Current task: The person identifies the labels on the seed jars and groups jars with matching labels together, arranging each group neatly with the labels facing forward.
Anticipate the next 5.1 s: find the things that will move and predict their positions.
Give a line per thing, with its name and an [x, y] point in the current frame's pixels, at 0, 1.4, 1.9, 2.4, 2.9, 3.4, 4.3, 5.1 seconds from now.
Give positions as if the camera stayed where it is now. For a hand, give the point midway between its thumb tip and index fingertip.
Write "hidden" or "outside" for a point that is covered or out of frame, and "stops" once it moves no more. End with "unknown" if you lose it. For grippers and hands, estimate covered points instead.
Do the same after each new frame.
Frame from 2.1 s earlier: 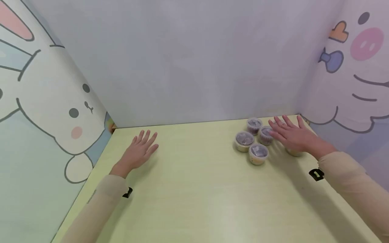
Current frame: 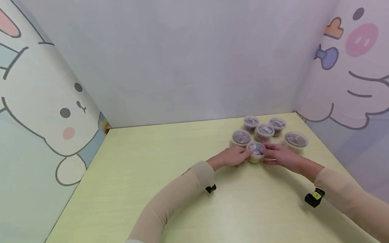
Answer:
small seed jar with orange label: [256, 153] [229, 131] [209, 119] [208, 122] [206, 123] [205, 123] [200, 125] [177, 126]
left hand: [251, 158] [226, 127] [206, 112] [205, 116] [201, 117] [200, 116] [194, 118] [171, 121]
right hand: [262, 149] [235, 127] [214, 112] [209, 115] [211, 115] [210, 115] [205, 118] [182, 122]

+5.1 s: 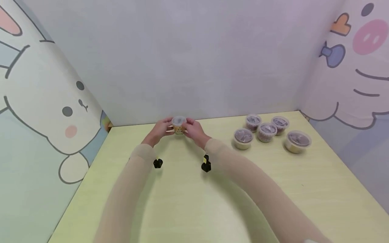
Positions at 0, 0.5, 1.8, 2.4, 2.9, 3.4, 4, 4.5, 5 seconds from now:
wide seed jar with yellow label: [243, 138] [243, 138] [243, 138] [243, 138] [243, 138] [243, 138] [241, 142] [241, 144] [236, 142]
left hand: [173, 119] [168, 120] [167, 118] [188, 110] [223, 120] [237, 134] [238, 138] [238, 138] [234, 134]
right hand: [184, 120] [179, 121] [181, 117] [200, 111] [229, 122] [249, 133] [249, 138] [250, 139] [246, 137]

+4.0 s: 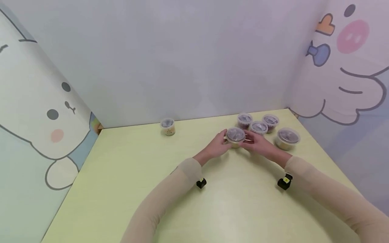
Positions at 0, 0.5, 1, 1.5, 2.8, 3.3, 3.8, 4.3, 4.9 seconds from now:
wide seed jar with yellow label: [235, 138] [235, 138] [232, 137] [224, 130] [210, 132] [207, 132] [205, 131] [202, 133] [198, 130]
left hand: [231, 136] [231, 137] [227, 133] [218, 127] [203, 126] [199, 125] [197, 126] [196, 128] [193, 126]
right hand: [242, 137] [242, 138] [239, 135] [231, 128] [217, 126] [215, 127] [211, 126] [210, 127] [203, 126]

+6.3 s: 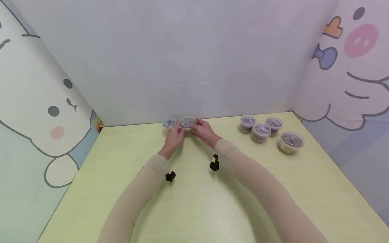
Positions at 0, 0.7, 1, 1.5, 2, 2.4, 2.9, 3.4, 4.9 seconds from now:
left hand: [181, 124] [182, 126] [182, 126] [182, 125] [182, 126] [185, 126] [214, 126] [248, 127] [259, 129]
right hand: [193, 122] [191, 122] [191, 122] [191, 121] [191, 121] [198, 121] [240, 115] [271, 123] [266, 132]

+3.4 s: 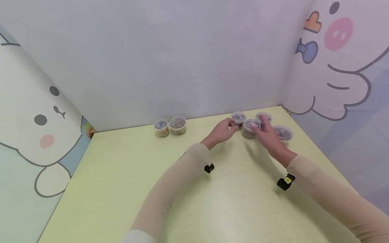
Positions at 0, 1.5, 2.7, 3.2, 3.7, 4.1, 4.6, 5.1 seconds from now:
small seed jar with purple label: [251, 128] [252, 129] [230, 130] [210, 128] [194, 128] [191, 129] stops
left hand: [237, 124] [248, 125] [227, 121] [208, 120] [192, 119] stops
right hand: [258, 119] [255, 128] [239, 124] [215, 122] [202, 121] [200, 122] stops

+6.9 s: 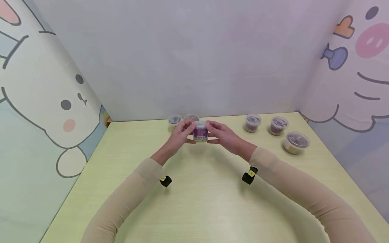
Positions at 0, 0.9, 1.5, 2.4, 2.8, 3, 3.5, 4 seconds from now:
small seed jar with purple label: [201, 132] [182, 132] [169, 136] [171, 147] stops
left hand: [195, 124] [177, 124] [163, 129] [164, 140] [165, 142] [165, 142] [164, 139] [198, 119]
right hand: [206, 124] [187, 125] [172, 130] [171, 142] [171, 144] [171, 144] [174, 141] [224, 108]

